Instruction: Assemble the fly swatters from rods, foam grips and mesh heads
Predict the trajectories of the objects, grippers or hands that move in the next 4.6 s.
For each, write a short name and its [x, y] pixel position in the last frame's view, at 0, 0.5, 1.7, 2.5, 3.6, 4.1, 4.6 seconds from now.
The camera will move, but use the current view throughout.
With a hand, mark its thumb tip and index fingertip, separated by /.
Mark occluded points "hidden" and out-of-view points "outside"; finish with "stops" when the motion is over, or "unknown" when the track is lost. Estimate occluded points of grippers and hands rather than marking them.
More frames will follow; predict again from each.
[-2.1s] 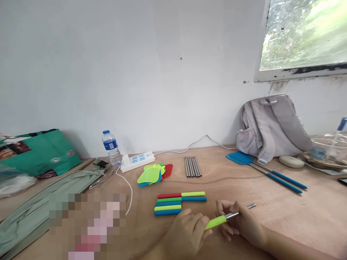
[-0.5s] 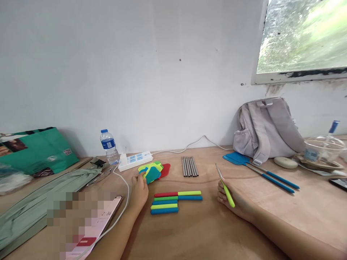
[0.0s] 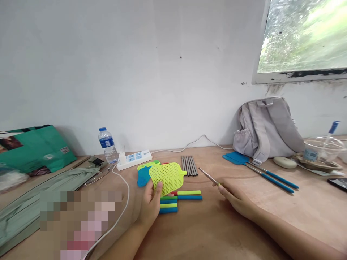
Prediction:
metal rod with lime foam grip: [218, 184] [216, 188] [220, 199] [222, 203] hidden [271, 175] [271, 175]
lime mesh swatter head: [167, 178] [172, 181] [177, 203] [181, 220] hidden [238, 156] [238, 156]
left hand: [163, 182]/[163, 173] [167, 183]/[167, 175] [179, 209]/[179, 208] [181, 225]/[185, 220] [146, 184]/[152, 180] [147, 186]/[152, 172] [148, 182]/[155, 172]
right hand: [218, 187]/[215, 189] [217, 191]/[211, 187] [220, 200]/[217, 202] [221, 205]/[219, 208] unknown

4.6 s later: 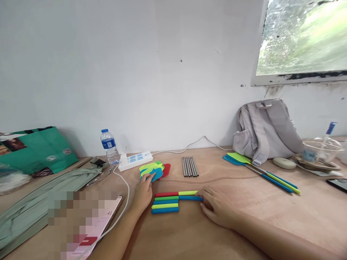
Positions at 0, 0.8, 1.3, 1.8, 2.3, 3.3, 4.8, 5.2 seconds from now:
blue mesh swatter head: [155, 175] [152, 172] [147, 176] [148, 177] [149, 175] [165, 184] [176, 198] [170, 178]
blue foam grip: [190, 198] [211, 199] hidden hidden hidden hidden hidden hidden
metal rod: [196, 166] [196, 166] [196, 166] [194, 167] [208, 165] [202, 189] [213, 197] [209, 189]
left hand: [150, 183]/[157, 173] [147, 175]/[146, 172] [145, 179]/[143, 175] [145, 181]/[143, 176] [150, 177]/[144, 175] [168, 183]/[162, 175] [181, 203]/[180, 197] [149, 177]/[157, 175]
right hand: [204, 205]/[196, 198] [214, 181]/[212, 189] [203, 171]/[200, 168] [197, 170]/[195, 171] [216, 172]/[214, 175] [222, 197]/[216, 201] [226, 198]/[229, 207] [222, 190]/[224, 204]

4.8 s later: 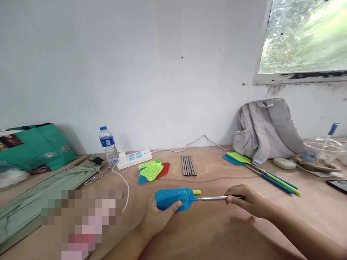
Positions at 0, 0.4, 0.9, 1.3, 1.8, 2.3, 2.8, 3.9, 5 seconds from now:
blue mesh swatter head: [175, 199] [168, 177] [147, 182] [138, 183] [138, 183] [137, 183] [141, 197] [143, 226] [217, 147]
blue foam grip: hidden hidden [216, 214] [220, 208] [214, 207] [217, 210] [216, 217] [223, 226] [255, 168]
metal rod: [213, 198] [209, 190] [196, 208] [180, 195] [181, 197] [183, 199] [184, 210] [194, 227] [238, 159]
left hand: [180, 202]/[179, 197] [147, 176]/[156, 175] [192, 202]/[196, 206] [179, 190]/[181, 194] [179, 190]/[182, 195] [183, 194]/[185, 197] [200, 212]/[200, 212] [194, 216]/[197, 228] [185, 213]/[188, 213]
right hand: [226, 198]/[228, 207] [222, 190]/[223, 204] [209, 226]/[203, 219] [217, 213]/[213, 207] [209, 209]/[200, 202] [212, 211]/[212, 210] [211, 220]/[211, 219] [216, 233]/[217, 230] [249, 167]/[247, 163]

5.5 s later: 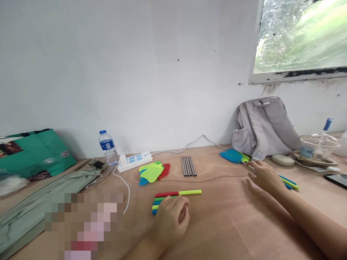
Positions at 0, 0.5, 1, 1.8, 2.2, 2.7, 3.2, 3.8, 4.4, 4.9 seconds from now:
blue foam grip: [261, 172] [270, 180] stops
metal rod: [242, 161] [250, 167] stops
lime foam grip: [190, 192] [190, 192] [201, 197] [200, 200] [200, 199] [200, 197] [210, 219] [203, 204] [204, 208] [204, 210]
metal rod: [194, 166] [194, 166] [197, 167] [226, 179] [227, 181] [232, 186] [235, 205] [223, 192] [223, 196] [226, 200]
left hand: [183, 209]/[187, 211] [183, 203]/[187, 189] [186, 203]/[199, 195] [191, 206]/[196, 201] [191, 205]/[195, 203] [188, 203]/[195, 200] [203, 228]/[205, 229] [196, 211]/[197, 213] [198, 216]/[200, 213] [196, 216]/[197, 216]
right hand: [250, 171]/[246, 166] [202, 180]/[195, 175] [199, 177]/[201, 176] [214, 188]/[214, 190] [215, 185]/[214, 189] [220, 180]/[215, 191] [215, 202]/[215, 228] [210, 186]/[220, 206] [215, 191]/[224, 205] [215, 192]/[224, 213]

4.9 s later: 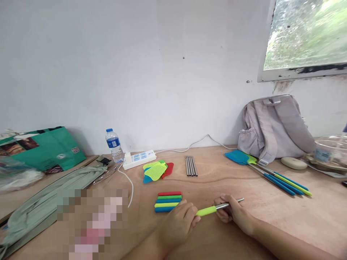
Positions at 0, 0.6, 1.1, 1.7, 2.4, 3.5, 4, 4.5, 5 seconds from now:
lime foam grip: [205, 212] [208, 191] [221, 197] [232, 204] [219, 198] [222, 198] [223, 203] [224, 205] [227, 188]
metal rod: [229, 204] [231, 185] [225, 173] [216, 175] [197, 190] [200, 193] [204, 200] [205, 202] [209, 180]
lime mesh swatter head: [156, 171] [156, 171] [156, 171] [151, 169] [165, 182] [170, 188] [176, 196] [176, 196] [183, 168]
left hand: [198, 217]/[199, 217] [155, 180]/[156, 178] [155, 182]/[158, 173] [150, 173]/[150, 168] [161, 176]/[162, 173] [172, 190]/[167, 180] [176, 201]/[169, 191] [179, 202]/[173, 192] [156, 177]/[153, 174]
right hand: [218, 194]/[227, 215] [220, 182]/[220, 187] [220, 177]/[216, 181] [220, 187]/[218, 185] [213, 201]/[207, 193] [215, 200]/[209, 199] [215, 204]/[226, 213] [215, 205]/[227, 213] [220, 188]/[215, 183]

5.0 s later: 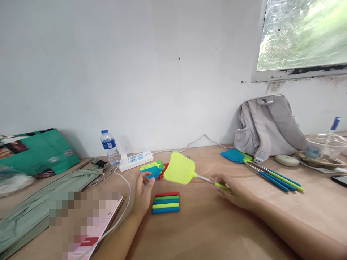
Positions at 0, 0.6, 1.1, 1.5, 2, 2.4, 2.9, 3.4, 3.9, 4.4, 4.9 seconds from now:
lime foam grip: [223, 187] [257, 171] [265, 180] stops
metal rod: [206, 179] [248, 165] [243, 168] stops
lime mesh swatter head: [180, 168] [231, 154] [224, 158] stops
metal rod: [192, 165] [192, 165] [192, 165] [193, 165] [211, 167] [211, 191] [206, 210] [206, 208] [205, 211] [209, 206] [213, 200]
blue foam grip: [165, 210] [165, 210] [165, 210] [165, 210] [171, 212] [172, 211] [173, 211] [171, 211] [172, 213] [174, 213] [182, 207]
left hand: [153, 178]/[151, 175] [145, 180]/[142, 179] [158, 186]/[159, 186] [164, 198]/[168, 200] [175, 212]/[177, 213] [174, 216]/[176, 219] [173, 214]/[178, 218] [171, 213]/[175, 214] [174, 215]/[177, 214] [176, 215]/[179, 211] [186, 209]/[186, 207]
right hand: [218, 187]/[213, 182] [255, 171]/[253, 167] [205, 180]/[198, 176] [198, 175]/[199, 176] [212, 170]/[213, 173] [201, 196]/[204, 195] [198, 210]/[192, 212] [198, 206]/[196, 210] [195, 211]/[194, 211] [204, 202]/[202, 208] [210, 189]/[212, 206]

